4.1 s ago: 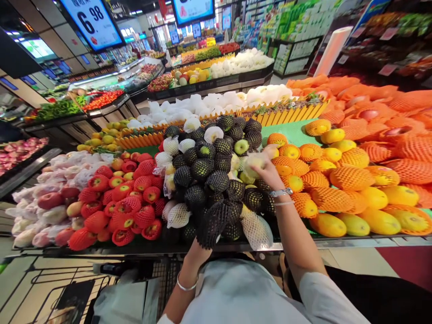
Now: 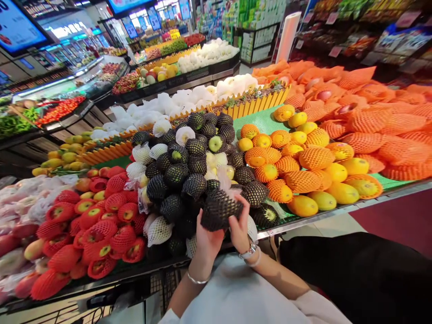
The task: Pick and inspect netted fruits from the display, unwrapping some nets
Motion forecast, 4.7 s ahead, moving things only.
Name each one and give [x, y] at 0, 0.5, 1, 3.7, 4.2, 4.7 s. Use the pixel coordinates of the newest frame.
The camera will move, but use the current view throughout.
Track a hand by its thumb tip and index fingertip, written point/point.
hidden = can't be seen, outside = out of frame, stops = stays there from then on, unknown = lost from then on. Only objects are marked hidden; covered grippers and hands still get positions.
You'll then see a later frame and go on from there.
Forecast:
black foam net sleeve: [219, 210] [211, 215] [225, 211] hidden [233, 178] [233, 178]
pale green guava in plastic wrap: [223, 206] [213, 210] [228, 207] hidden [234, 177] [234, 177]
left hand: [203, 209]/[214, 205] [195, 210]/[209, 205] [217, 224]/[214, 206] unknown
right hand: [230, 215]/[232, 195] [228, 213]/[225, 215] [240, 205]/[223, 200] unknown

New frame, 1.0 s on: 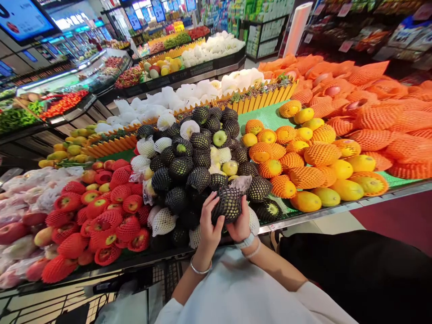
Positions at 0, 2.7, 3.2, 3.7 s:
black foam net sleeve: [228, 204] hidden [236, 172] [236, 172]
pale green guava in plastic wrap: [231, 201] hidden [237, 172] [237, 172]

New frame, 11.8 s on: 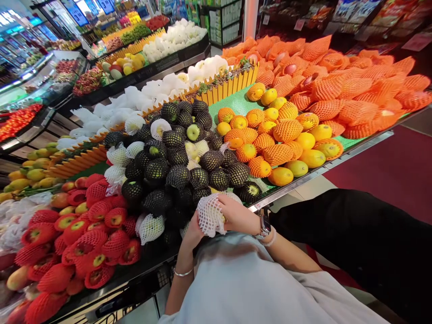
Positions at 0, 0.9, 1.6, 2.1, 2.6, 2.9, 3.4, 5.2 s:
white foam net sleeve: [210, 215] [209, 209] [206, 208] [212, 197] [210, 196] [209, 198] [208, 200] [202, 199]
pale green guava in plastic wrap: [211, 214] [208, 207] [204, 208] [211, 194] [210, 193] [210, 193] [208, 196] [201, 198]
right hand: [216, 223]/[207, 208] [209, 225]/[205, 193] [232, 195]/[226, 181] [207, 208]/[213, 179] [207, 209]/[215, 179] [206, 209]/[216, 179] [202, 211]/[212, 181] [202, 222]/[214, 189]

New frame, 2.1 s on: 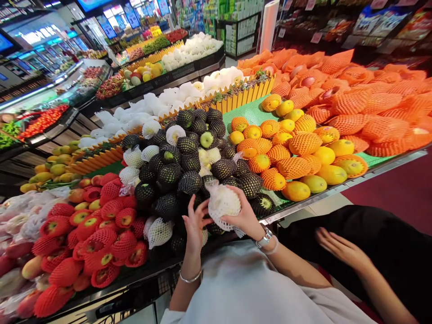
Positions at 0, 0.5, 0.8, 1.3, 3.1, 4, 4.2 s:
white foam net sleeve: [224, 207] [223, 206] [221, 207] [220, 210] [214, 208] [207, 220] [203, 223]
pale green guava in plastic wrap: [223, 203] [222, 202] [222, 203] [220, 205] [212, 206] [207, 220] [202, 223]
left hand: [185, 215]/[195, 196] [208, 215]/[208, 206] [207, 212]/[209, 219] [211, 216]/[210, 211] [199, 206]/[207, 197] [187, 214]/[195, 201] [182, 218]/[191, 209]
right hand: [219, 218]/[225, 188] [219, 219]/[227, 188] [218, 219]/[228, 189] [213, 220]/[224, 190] [213, 232]/[226, 199] [206, 241]/[208, 204] [201, 245]/[205, 205]

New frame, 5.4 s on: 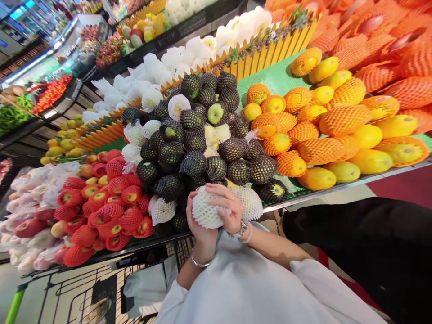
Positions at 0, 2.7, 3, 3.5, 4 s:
white foam net sleeve: [209, 207] hidden hidden [232, 130] [232, 130]
pale green guava in plastic wrap: [208, 207] hidden hidden [232, 130] [232, 130]
left hand: [191, 201]/[196, 195] [184, 285]/[185, 289] [147, 287]/[146, 289] unknown

